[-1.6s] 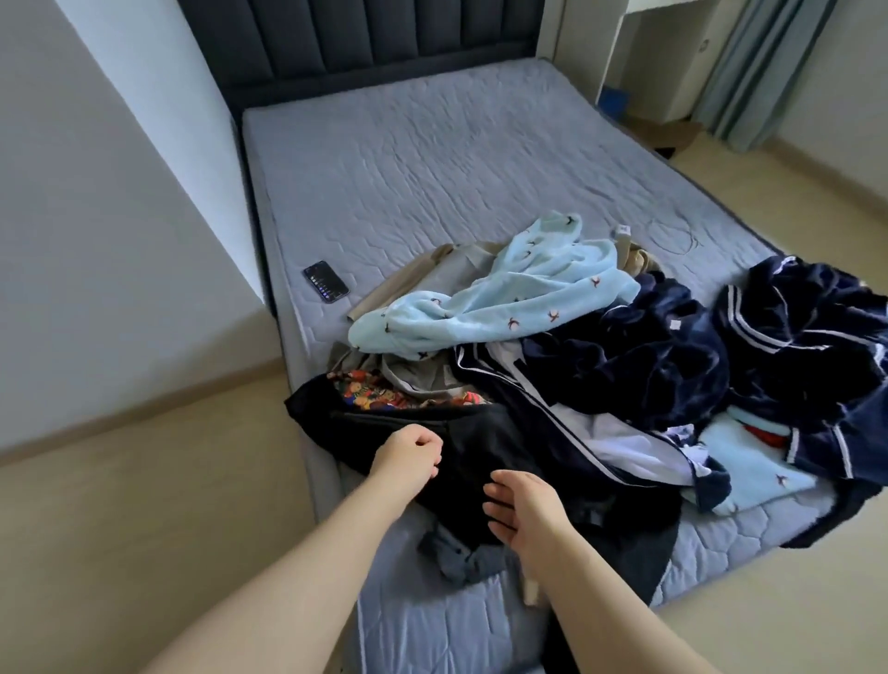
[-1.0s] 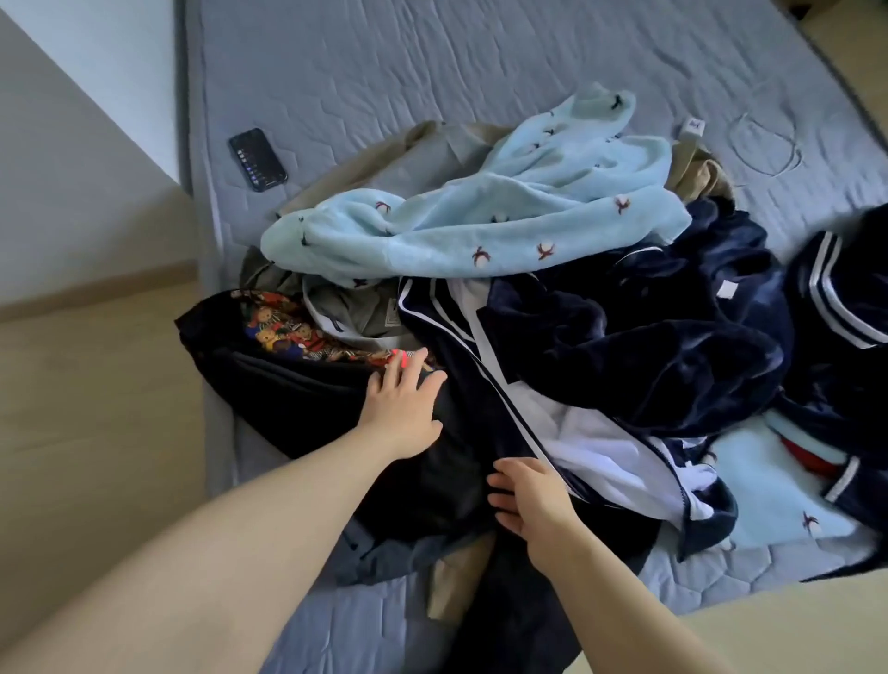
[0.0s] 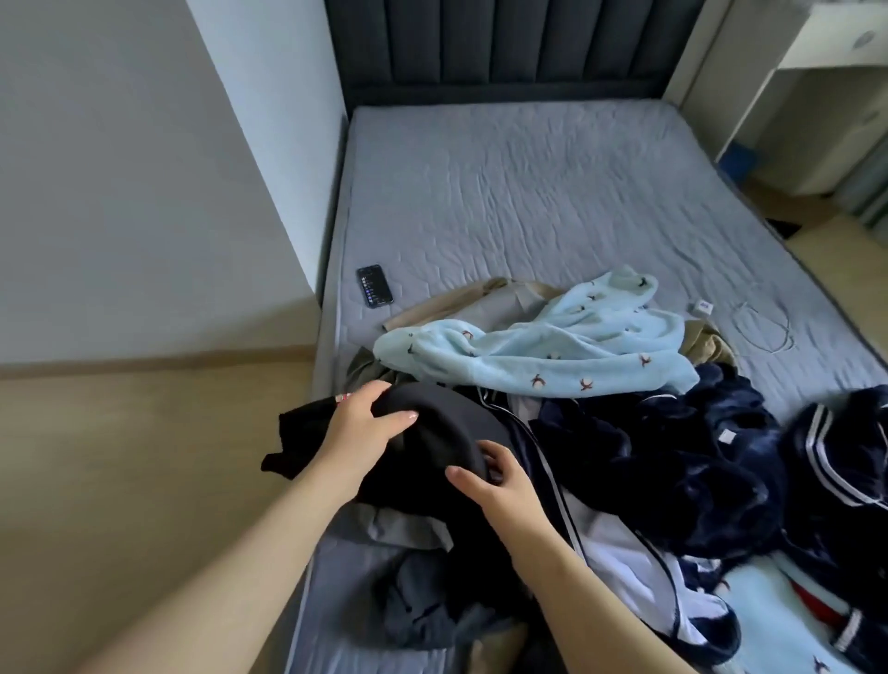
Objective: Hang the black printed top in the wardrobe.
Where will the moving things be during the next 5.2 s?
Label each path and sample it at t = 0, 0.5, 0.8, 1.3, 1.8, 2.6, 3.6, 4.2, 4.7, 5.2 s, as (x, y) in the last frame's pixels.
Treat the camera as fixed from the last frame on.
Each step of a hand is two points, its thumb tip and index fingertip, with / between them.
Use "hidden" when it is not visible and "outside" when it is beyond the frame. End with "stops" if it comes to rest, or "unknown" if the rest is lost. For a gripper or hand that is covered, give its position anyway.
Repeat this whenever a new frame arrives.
black printed top: (409, 459) (346, 392) (315, 394) (332, 377) (308, 395) (319, 432) (272, 387) (219, 489) (212, 549) (233, 565)
left hand: (414, 413)/(415, 388) (254, 309)/(248, 267) (45, 214)/(145, 283) (133, 281)/(160, 270) (78, 238)/(75, 219) (245, 384)/(250, 285) (57, 211)/outside outside (63, 511)/(59, 490) outside/(9, 515)
right hand: (438, 469)/(459, 446) (425, 409)/(405, 414) (406, 353)/(385, 297) (382, 142)/(299, 146) (306, 324)/(268, 339) (204, 183)/(100, 163) (201, 238)/(190, 264) (194, 454)/(204, 444) (139, 456)/(146, 466) (152, 509)/(147, 496)

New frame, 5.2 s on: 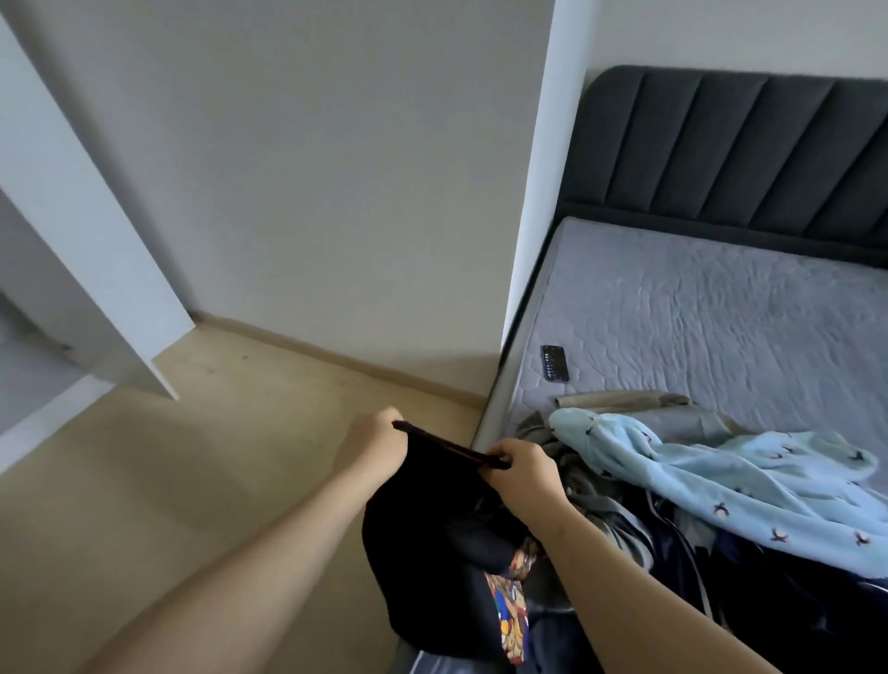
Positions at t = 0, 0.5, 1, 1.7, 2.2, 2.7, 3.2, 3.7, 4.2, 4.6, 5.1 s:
black printed top: (447, 542) (364, 553) outside outside outside outside outside outside outside outside outside
left hand: (388, 429)/(406, 433) (210, 497)/(212, 478) outside outside outside outside outside outside outside outside outside
right hand: (482, 466)/(476, 457) (406, 487)/(395, 486) (56, 406)/(40, 401) outside outside outside outside outside outside outside outside

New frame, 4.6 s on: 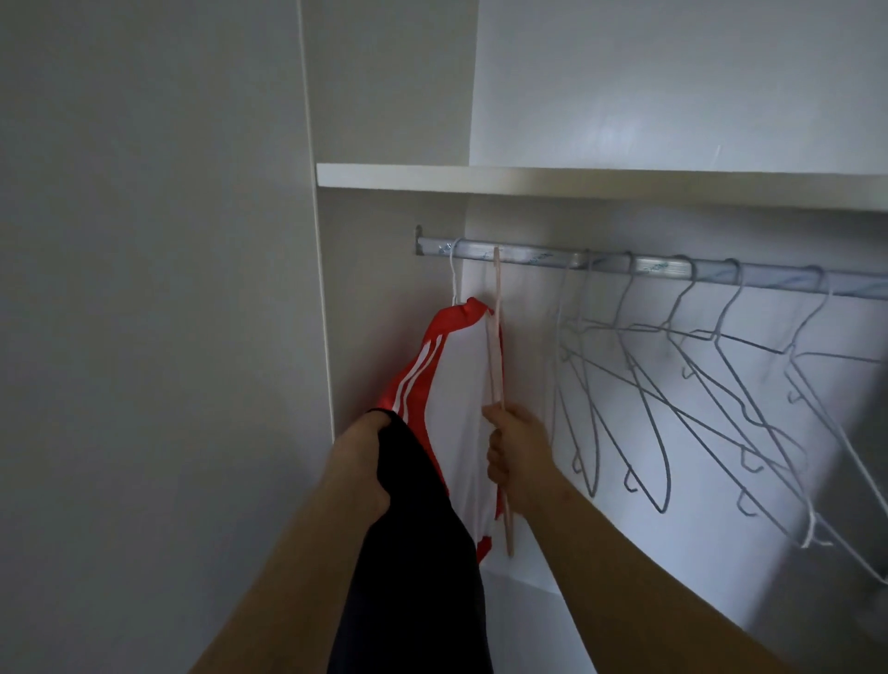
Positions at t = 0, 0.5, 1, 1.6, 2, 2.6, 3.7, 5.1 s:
black printed top: (413, 563) outside outside outside outside outside outside outside
pink hanger: (499, 382) (496, 540) outside outside outside outside outside (563, 355)
left hand: (404, 415)/(414, 424) (413, 493)/(403, 436) (597, 559)/(652, 576) (699, 592)/(760, 614) (539, 486)/(536, 515) (473, 458)/(473, 478) outside/(748, 649) (449, 347)/(433, 339)
right hand: (482, 413)/(481, 414) (519, 607)/(540, 658) outside outside outside outside outside outside/(825, 626)

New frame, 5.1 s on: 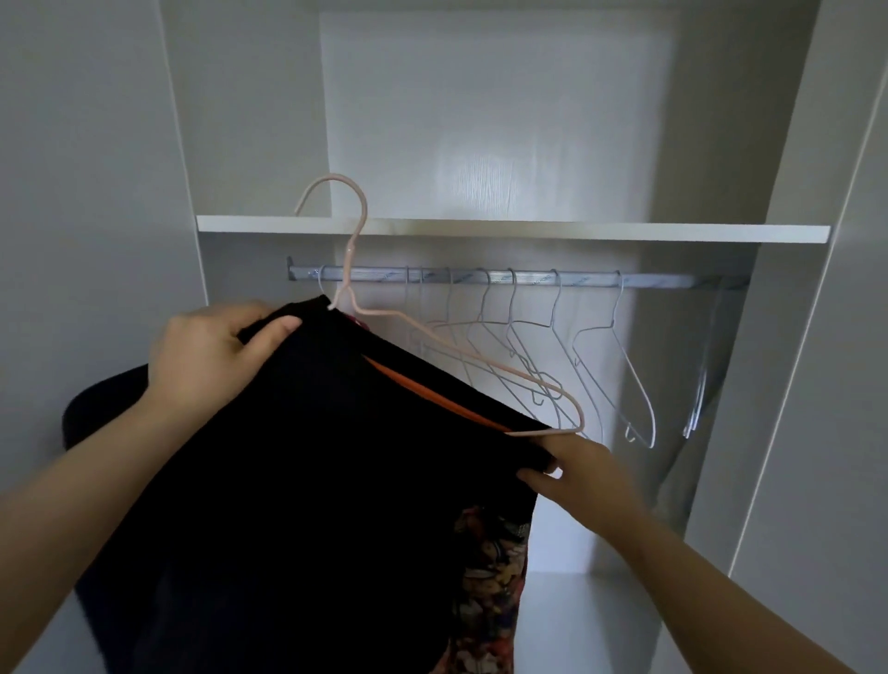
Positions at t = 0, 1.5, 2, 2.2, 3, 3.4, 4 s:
black printed top: (312, 507) (389, 566) (432, 573) (437, 589) (447, 591) (430, 587) (421, 568)
pink hanger: (358, 317) (414, 409) (467, 413) (477, 431) (503, 419) (468, 416) (433, 399)
left hand: (290, 315)/(284, 315) (384, 394)/(387, 394) (433, 402)/(438, 403) (443, 423)/(442, 419) (396, 441)/(364, 438) (443, 404)/(425, 420) (431, 380)/(378, 408)
right hand: (515, 464)/(513, 441) (594, 480)/(575, 471) (501, 443)/(513, 436) (497, 450)/(513, 450) (528, 427)/(555, 444) (533, 444)/(551, 442) (593, 445)/(583, 454)

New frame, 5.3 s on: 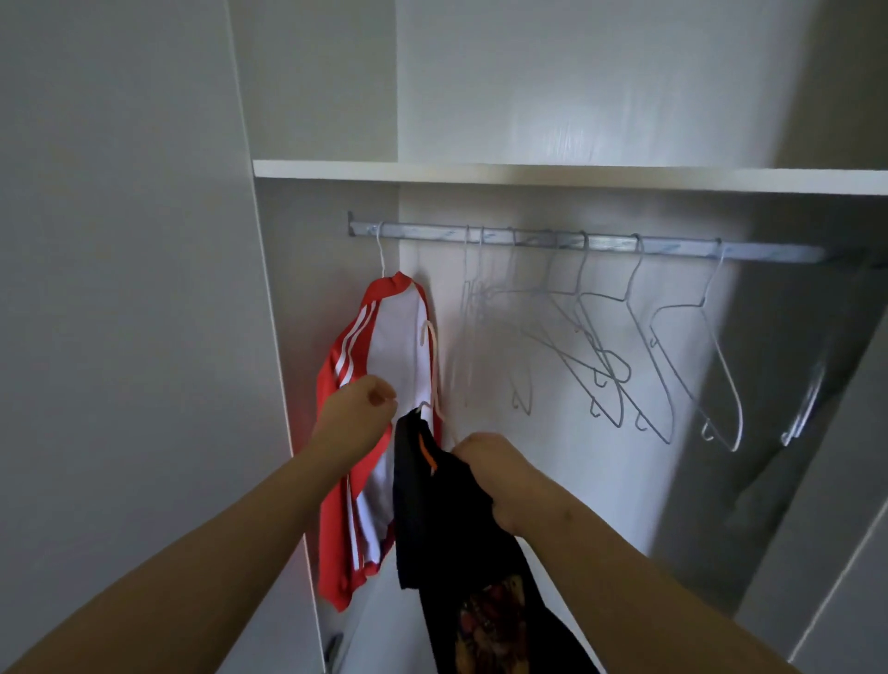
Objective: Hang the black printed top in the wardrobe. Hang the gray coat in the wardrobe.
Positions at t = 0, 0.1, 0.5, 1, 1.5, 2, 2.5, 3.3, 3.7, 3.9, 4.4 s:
black printed top: (469, 563) (457, 537) (407, 413) (402, 367) (407, 393) (403, 420) (383, 447) (377, 474) (377, 474) (377, 474) hidden
pink hanger: (431, 403) (417, 384) (396, 292) (398, 251) (400, 266) (400, 274) (400, 274) hidden hidden hidden hidden
left hand: (386, 397)/(393, 394) (375, 378)/(381, 376) (359, 307)/(368, 306) (362, 312)/(366, 315) (356, 326)/(372, 323) (359, 338)/(368, 331) (342, 402)/(348, 395) outside outside unknown
right hand: (450, 463)/(448, 474) (424, 421)/(426, 437) (399, 312)/(392, 314) (393, 258)/(388, 261) (398, 297)/(395, 305) (378, 326)/(400, 322) (361, 403)/(385, 399) outside unknown

